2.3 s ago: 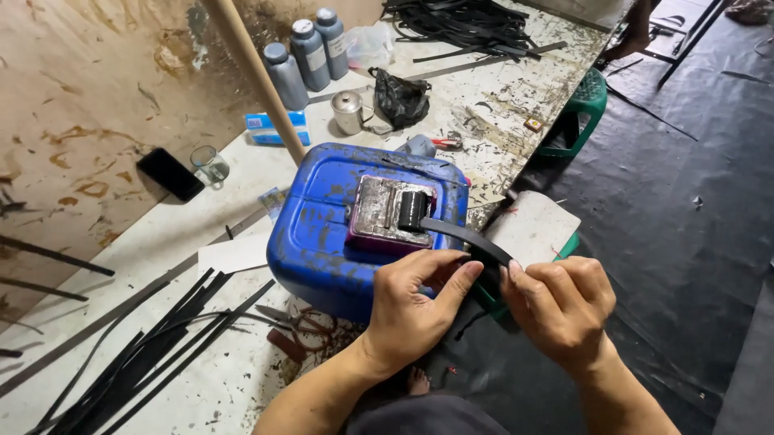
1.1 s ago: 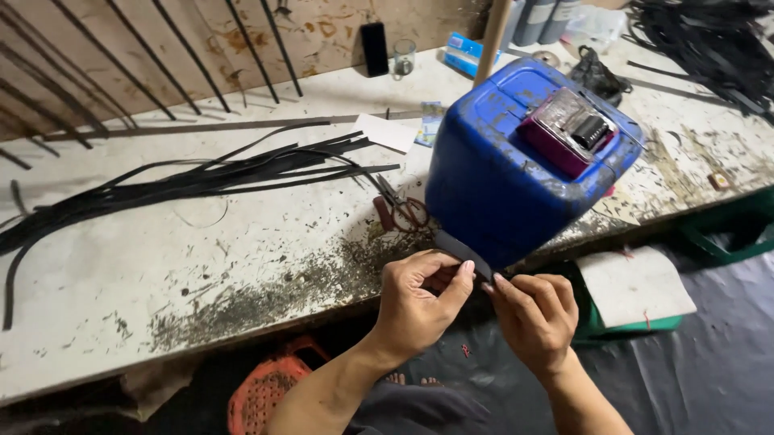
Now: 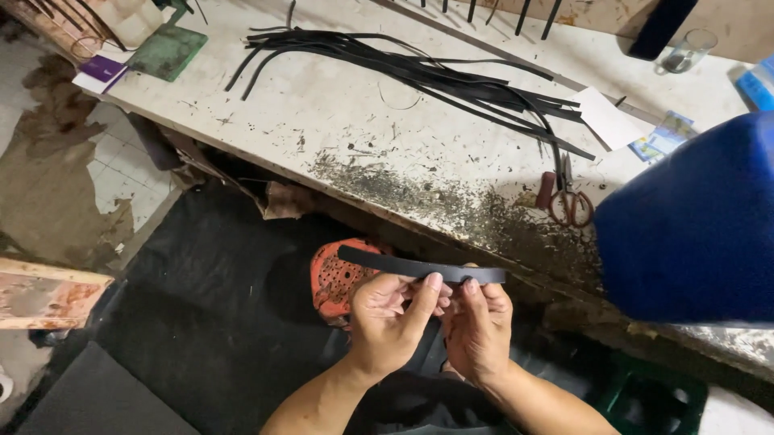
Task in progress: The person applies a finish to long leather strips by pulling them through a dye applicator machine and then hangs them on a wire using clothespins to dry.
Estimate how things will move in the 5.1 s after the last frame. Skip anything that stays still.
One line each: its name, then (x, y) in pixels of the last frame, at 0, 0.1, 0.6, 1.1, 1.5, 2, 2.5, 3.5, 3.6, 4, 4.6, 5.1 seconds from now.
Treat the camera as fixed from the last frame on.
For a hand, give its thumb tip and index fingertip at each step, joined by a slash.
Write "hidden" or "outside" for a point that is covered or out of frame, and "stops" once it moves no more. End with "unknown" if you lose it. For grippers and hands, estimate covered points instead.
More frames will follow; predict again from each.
long black leather strip: (418, 268) (391, 270) (310, 303) (289, 314) (287, 317) (281, 323) (274, 327) (271, 326) (269, 325) (266, 327) (254, 331) (246, 339)
left hand: (439, 283)/(442, 291) (402, 284)/(411, 293) (325, 311)/(340, 318) (313, 329)/(325, 323) (318, 324)/(331, 328) (283, 328)/(304, 334) (301, 334)/(311, 336) (282, 332)/(303, 341) (267, 333)/(289, 349) (275, 333)/(296, 335) (250, 341)/(276, 354) (247, 346)/(275, 357)
right hand: (469, 282)/(459, 285) (467, 278)/(464, 299) (400, 304)/(396, 288) (377, 311)/(375, 297) (358, 314)/(358, 317) (373, 309)/(371, 297) (342, 318)/(341, 317) (344, 312)/(343, 314) (363, 300)/(361, 304) (343, 306)/(341, 311) (342, 300)/(343, 311) (322, 316)/(319, 314)

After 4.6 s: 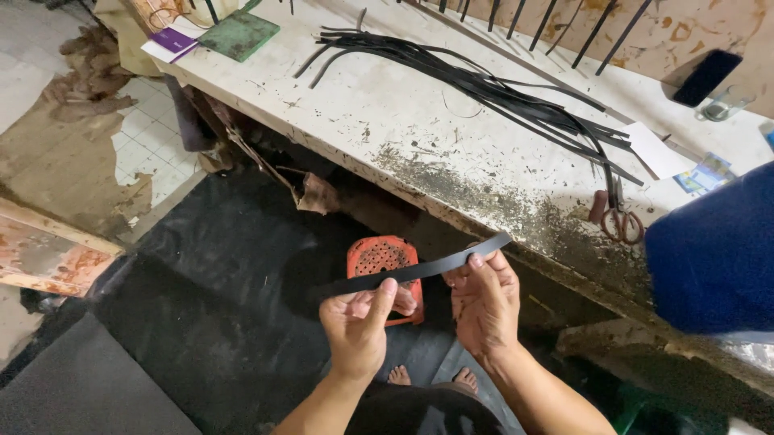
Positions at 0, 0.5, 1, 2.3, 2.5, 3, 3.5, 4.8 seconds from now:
long black leather strip: (387, 278) (380, 285) (377, 285) (374, 273) (367, 270) (340, 284) (329, 299) (295, 254)
left hand: (393, 284)/(408, 302) (392, 287)/(409, 305) (379, 290)/(394, 306) (343, 291)/(361, 309) (339, 289)/(356, 302) (317, 307)/(323, 301) (314, 320)/(308, 325) (284, 280)/(289, 282)
right hand: (474, 258)/(474, 269) (455, 271)/(451, 270) (455, 264)/(453, 273) (487, 249)/(488, 259) (474, 245)/(477, 260) (453, 244)/(456, 241) (440, 247)/(442, 250) (394, 210)/(403, 220)

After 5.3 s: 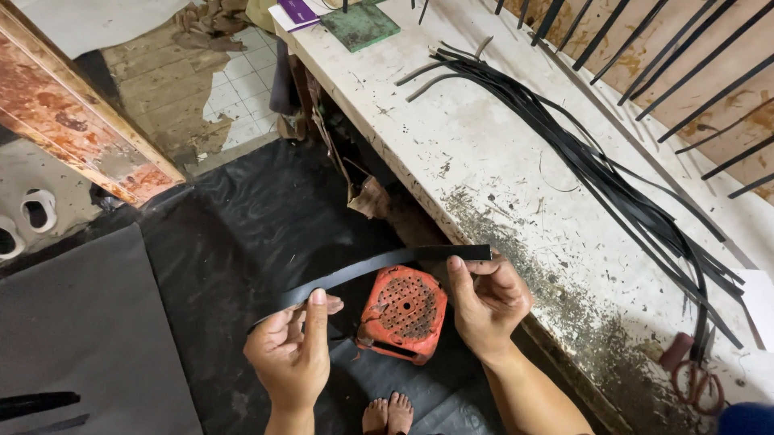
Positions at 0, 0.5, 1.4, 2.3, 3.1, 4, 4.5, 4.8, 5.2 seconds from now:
long black leather strip: (351, 272) (377, 249) (398, 187) outside hidden hidden hidden hidden hidden
left hand: (320, 295)/(328, 303) (341, 273)/(345, 285) (363, 211)/(369, 221) outside outside unknown
right hand: (457, 261)/(464, 274) (485, 237)/(494, 251) (498, 195)/(504, 206) outside unknown

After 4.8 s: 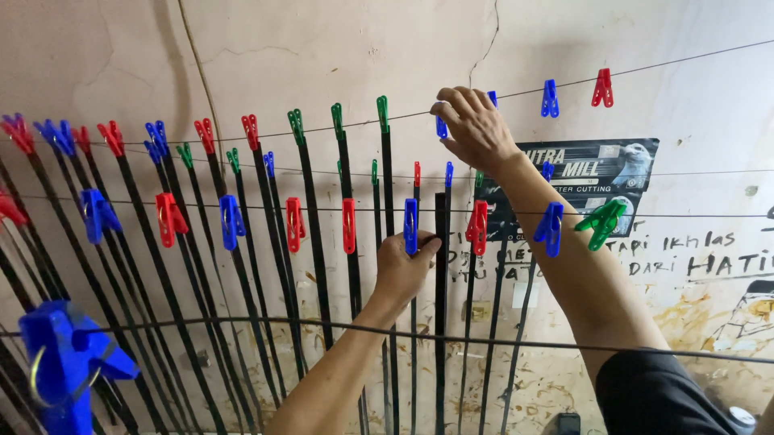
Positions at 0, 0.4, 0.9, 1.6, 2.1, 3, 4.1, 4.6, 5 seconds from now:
long black leather strip: (440, 326) (452, 299) (438, 279) (441, 267) (444, 267) (431, 265) (439, 297) stops
left hand: (439, 244)/(436, 241) (444, 210)/(443, 207) (440, 182)/(436, 180) (440, 172)/(436, 169) (439, 173)/(435, 168) (439, 193)/(427, 175) (483, 414)/(492, 370) outside outside
right hand: (446, 139)/(436, 112) (434, 113)/(435, 109) (429, 108)/(434, 100) (432, 101)/(433, 105) (435, 93)/(433, 92) (438, 103)/(441, 83) (496, 431)/(486, 388) outside outside

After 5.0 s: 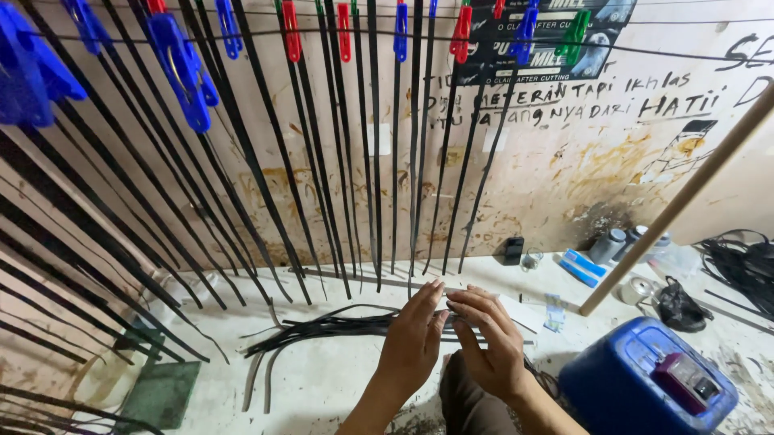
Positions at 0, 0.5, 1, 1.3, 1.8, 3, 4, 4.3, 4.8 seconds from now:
long black leather strip: hidden (381, 318) (381, 318) (381, 318) (381, 318) (381, 318) (381, 318) (384, 310) (418, 301)
left hand: (445, 316)/(443, 284) (440, 352)/(437, 326) (458, 419)/(458, 392) outside/(492, 420) outside (492, 351)/(489, 352) (477, 318)/(475, 319) (480, 317)/(479, 318) (481, 300)/(478, 289)
right hand: (457, 322)/(451, 307) (450, 349)/(444, 344) (462, 428)/(461, 423) outside outside (505, 339)/(505, 340) (468, 319)/(470, 319) (465, 327)/(468, 322) (473, 307)/(473, 301)

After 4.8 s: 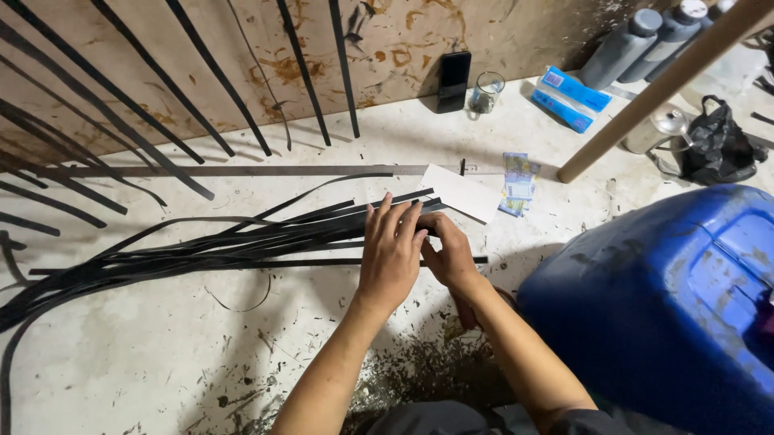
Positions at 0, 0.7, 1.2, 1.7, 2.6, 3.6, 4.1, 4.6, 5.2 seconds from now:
long black leather strip: (290, 247) (381, 320) (414, 346) (465, 350) (400, 409) (452, 418) (519, 375) (577, 294) outside
left hand: (426, 228)/(419, 204) (429, 331)/(430, 322) (438, 339)/(436, 332) (522, 357)/(524, 356) (494, 416)/(502, 401) outside (665, 412)/(677, 393) (757, 357)/(770, 325) outside
right hand: (415, 233)/(413, 224) (531, 302)/(609, 284) (593, 336)/(667, 293) (559, 347)/(528, 303) (519, 420)/(511, 402) (575, 395)/(560, 377) (670, 400)/(658, 388) (741, 427)/(710, 412) outside

